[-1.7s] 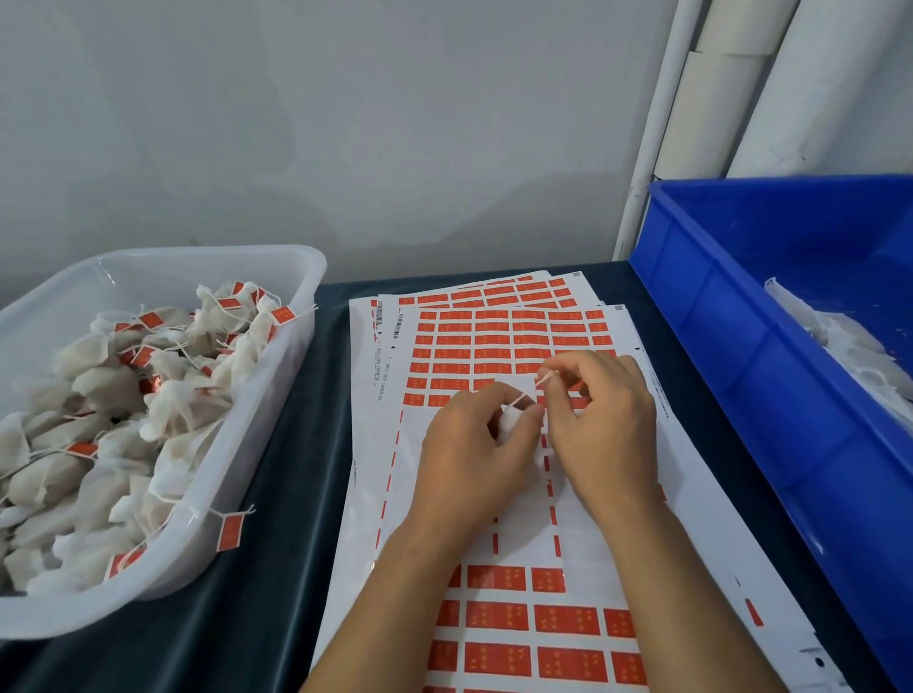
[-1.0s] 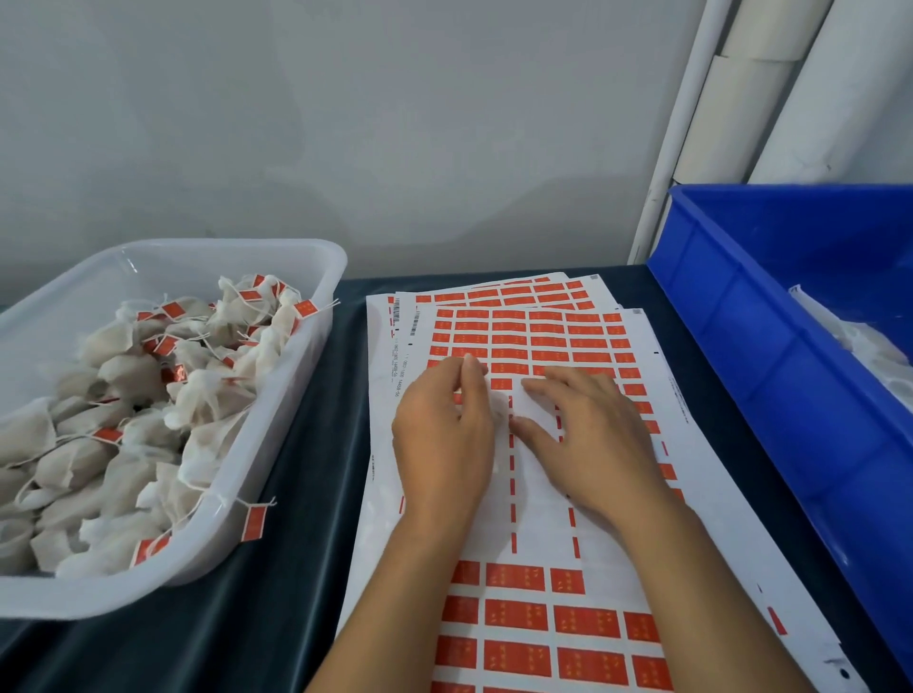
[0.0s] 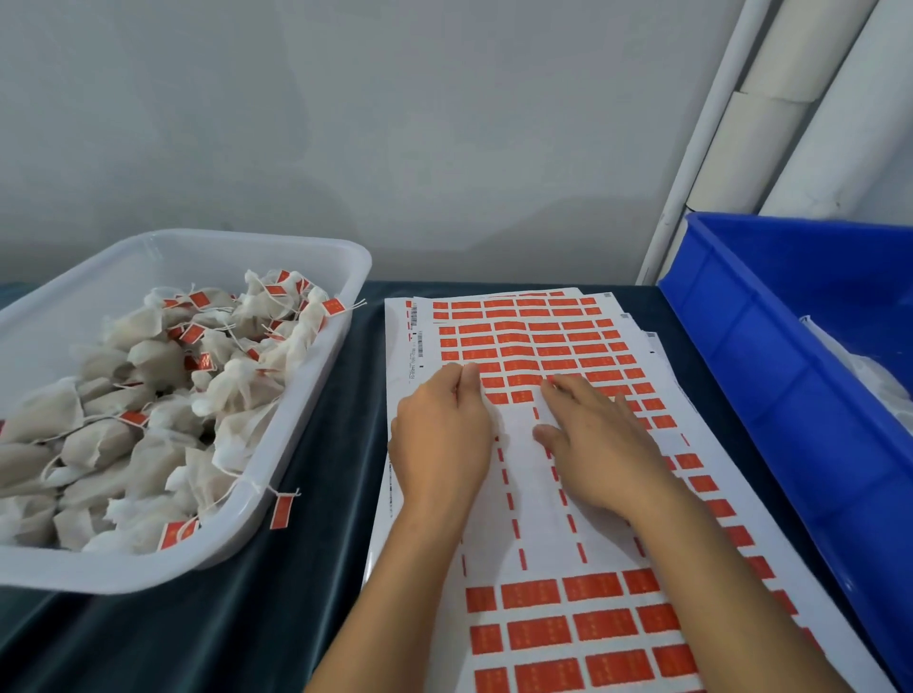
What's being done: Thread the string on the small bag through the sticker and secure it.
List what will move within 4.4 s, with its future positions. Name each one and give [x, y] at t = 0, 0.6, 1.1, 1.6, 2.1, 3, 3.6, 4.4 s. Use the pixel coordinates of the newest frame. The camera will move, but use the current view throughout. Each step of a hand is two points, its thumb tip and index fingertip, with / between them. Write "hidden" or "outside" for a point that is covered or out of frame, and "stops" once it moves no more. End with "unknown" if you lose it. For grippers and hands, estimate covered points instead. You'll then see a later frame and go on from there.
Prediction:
left hand: [467, 366]/[480, 381] [458, 382]/[472, 410] [459, 374]/[474, 400] [461, 377]/[477, 399] [462, 378]/[476, 398] [462, 377]/[477, 397] [463, 383]/[478, 411] [463, 374]/[479, 399]
right hand: [532, 424]/[546, 371] [495, 395]/[535, 386] [522, 388]/[546, 386] [516, 378]/[540, 378] [516, 374]/[548, 374] [520, 378]/[550, 377] [533, 386]/[541, 394] [521, 390]/[559, 387]

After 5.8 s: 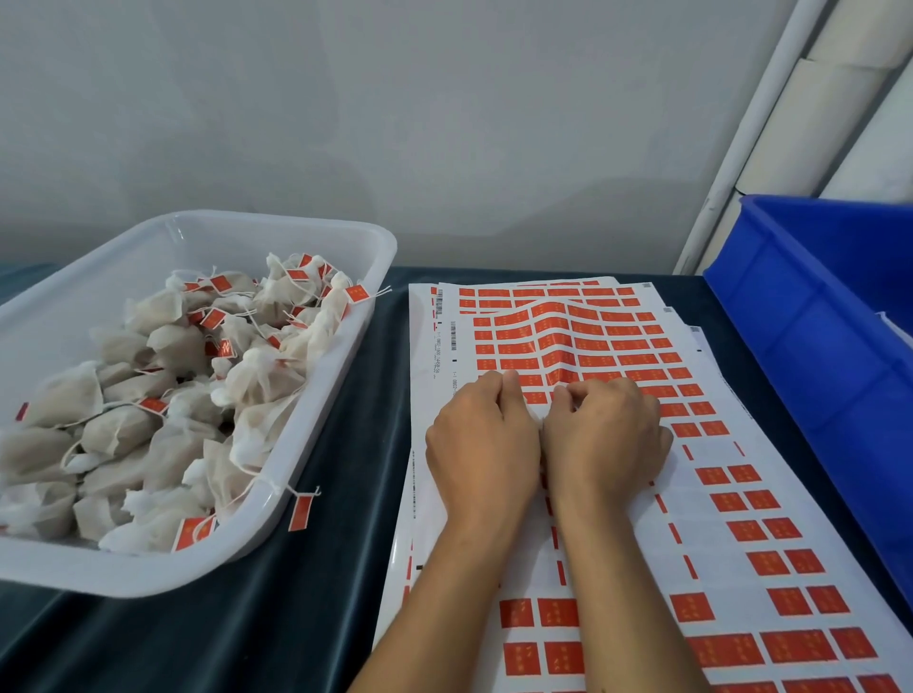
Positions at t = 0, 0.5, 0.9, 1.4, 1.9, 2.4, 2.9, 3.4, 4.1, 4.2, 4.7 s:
small white tea bag with string: hidden [540, 431] [539, 430] [538, 430] [525, 414] stops
red sticker tag: hidden hidden hidden hidden hidden [563, 393] [562, 393] [548, 387] [561, 375] [576, 371] [595, 371]
left hand: [503, 373]/[516, 408] [504, 373]/[519, 406] [504, 371]/[518, 403] [503, 370]/[517, 402] [486, 364]/[501, 408] [490, 361]/[505, 398] [488, 361]/[504, 401] [486, 360]/[503, 396] [489, 361]/[506, 392] [485, 363]/[505, 385] [497, 354]/[515, 362]
right hand: [568, 379]/[582, 388] [571, 380]/[577, 382] [572, 379]/[578, 380] [570, 379]/[572, 381] [553, 385]/[568, 375] [555, 386]/[585, 363] [552, 383]/[573, 359] [536, 380]/[555, 353] [581, 369]/[585, 347] [594, 369]/[598, 344] [613, 343]/[591, 345]

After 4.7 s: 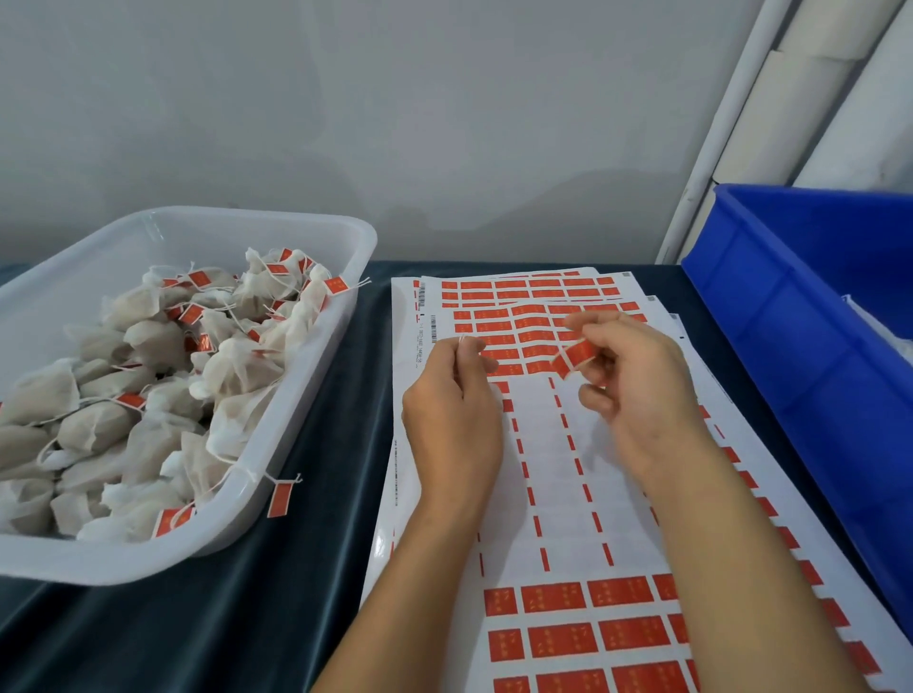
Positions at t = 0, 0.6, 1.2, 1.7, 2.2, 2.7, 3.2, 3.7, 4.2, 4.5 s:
small white tea bag with string: [498, 400] [554, 430] [554, 446] [534, 458] [520, 438] [523, 431] [524, 429] [525, 430] [542, 448] [545, 451]
red sticker tag: [572, 357] [580, 439] [592, 441] [595, 435] [611, 406] [567, 373] [581, 359] [577, 356] [568, 359] [562, 359]
left hand: [475, 342]/[494, 350] [561, 378]/[571, 372] [559, 374]/[569, 396] [535, 369]/[549, 386] [505, 354]/[529, 371] [510, 339]/[519, 348] [509, 339]/[520, 349] [512, 342]/[524, 350] [548, 360]/[561, 370] [552, 360]/[565, 374]
right hand: [589, 329]/[567, 332] [561, 366]/[546, 356] [575, 359]/[563, 362] [587, 349]/[583, 362] [643, 335]/[614, 343] [582, 364]/[581, 350] [597, 352]/[598, 335] [585, 356]/[584, 349] [582, 362]/[560, 357] [573, 361]/[562, 360]

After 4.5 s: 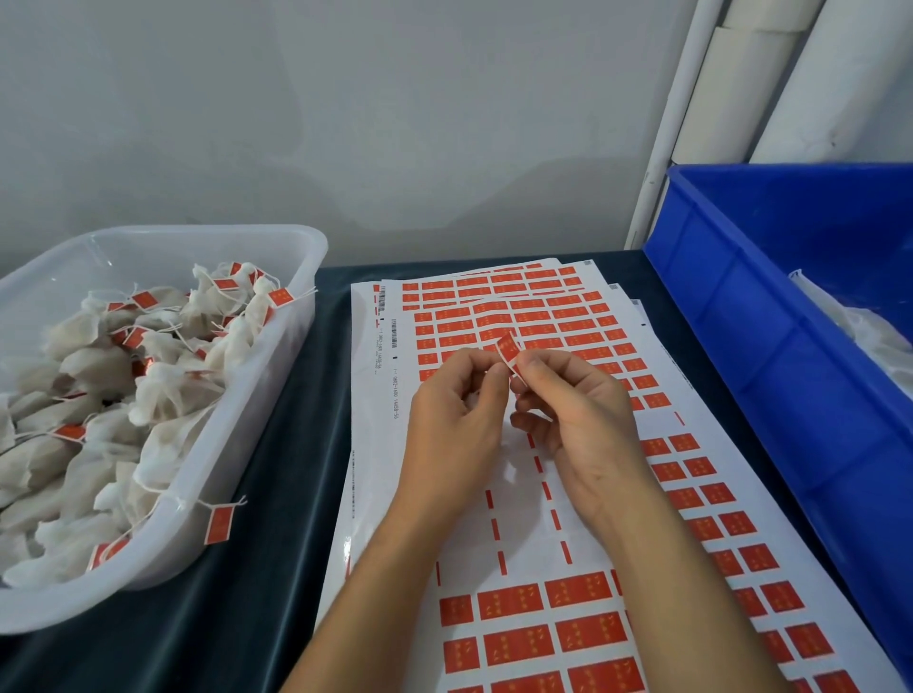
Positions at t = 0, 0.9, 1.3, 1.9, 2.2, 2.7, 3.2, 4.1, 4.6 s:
small white tea bag with string: [499, 451] [500, 459] [500, 459] [496, 460] [484, 454] [485, 458] [485, 460] [480, 393] [488, 387]
left hand: [502, 358]/[516, 371] [501, 358]/[518, 368] [500, 358]/[519, 365] [508, 358]/[517, 368] [493, 357]/[507, 377] [499, 355]/[505, 380] [498, 356]/[505, 377] [504, 364]/[507, 349] [525, 368]/[518, 359]
right hand: [522, 357]/[514, 357] [529, 356]/[522, 352] [528, 355]/[522, 351] [523, 353]/[526, 349] [558, 335]/[537, 324] [526, 351]/[511, 357] [535, 347]/[517, 357] [535, 347]/[525, 359] [544, 344]/[532, 355]

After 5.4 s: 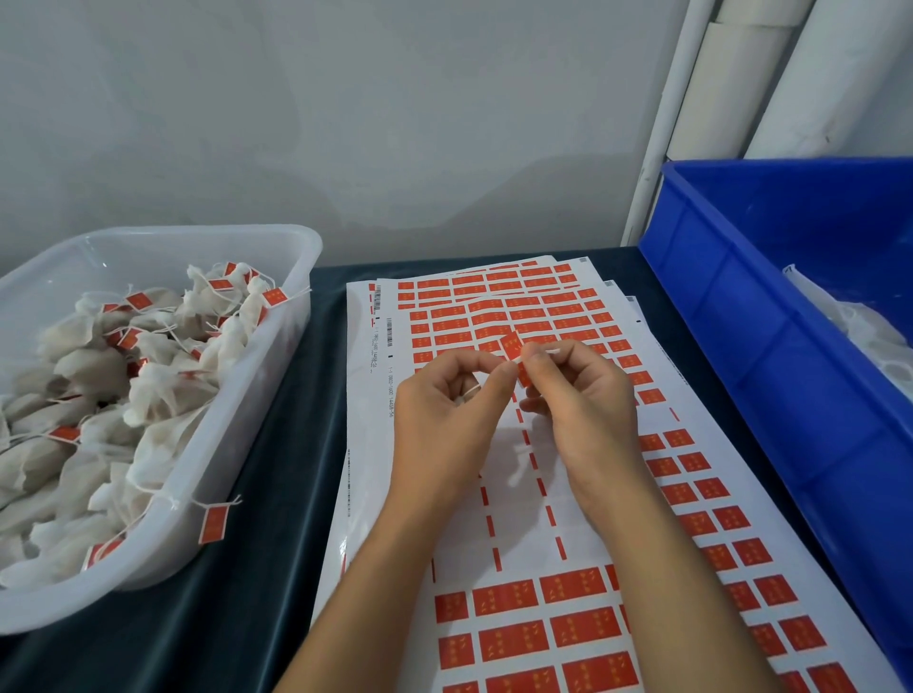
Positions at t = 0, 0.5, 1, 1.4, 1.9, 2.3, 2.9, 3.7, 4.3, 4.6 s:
small white tea bag with string: [471, 393] [478, 460] [473, 390] [485, 378] [482, 377] [469, 466] [456, 467] stops
red sticker tag: [515, 354] [509, 360] [513, 355] [511, 352] [510, 361] [521, 369] [517, 381] stops
left hand: [507, 356]/[505, 365] [499, 360]/[503, 371] [511, 364]/[494, 367] [523, 369]/[513, 352] [512, 367]/[504, 355] [514, 363]/[515, 362] [506, 367]/[514, 370] [506, 370]/[514, 377] [507, 370]/[515, 377] [509, 371]/[515, 386]
right hand: [531, 341]/[521, 355] [538, 341]/[531, 335] [529, 345]/[520, 357] [529, 344]/[517, 357] [520, 354]/[519, 355] stops

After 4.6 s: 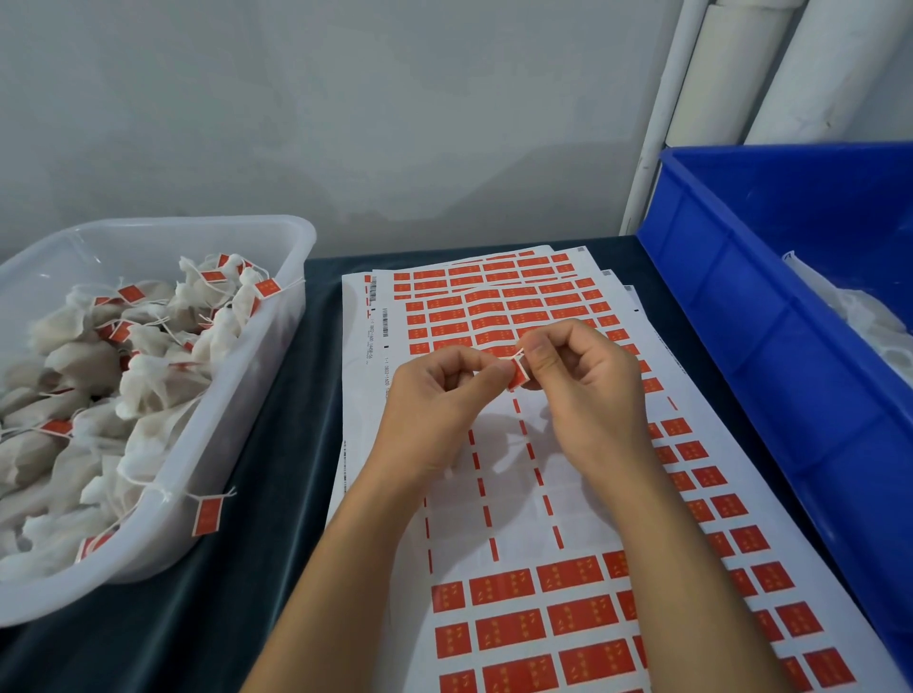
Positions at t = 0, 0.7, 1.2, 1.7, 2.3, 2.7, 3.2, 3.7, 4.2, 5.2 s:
small white tea bag with string: [454, 462] [453, 458] [459, 453] [458, 453] [462, 459] [465, 459] [466, 454] stops
left hand: [505, 361]/[511, 376] [496, 354]/[502, 373] [489, 348]/[503, 372] [490, 347]/[504, 369] [496, 355]/[507, 372] [500, 359]/[512, 378] [485, 356]/[500, 374] [497, 361]/[505, 377] [498, 362]/[505, 381] [488, 359]/[501, 386]
right hand: [533, 328]/[522, 341] [512, 361]/[507, 336] [507, 360]/[501, 335] [517, 359]/[503, 336] [513, 350]/[505, 361] [511, 356]/[511, 366] [533, 335]/[511, 339] [510, 349]/[501, 359] [507, 360]/[502, 372] [502, 363]/[493, 376]

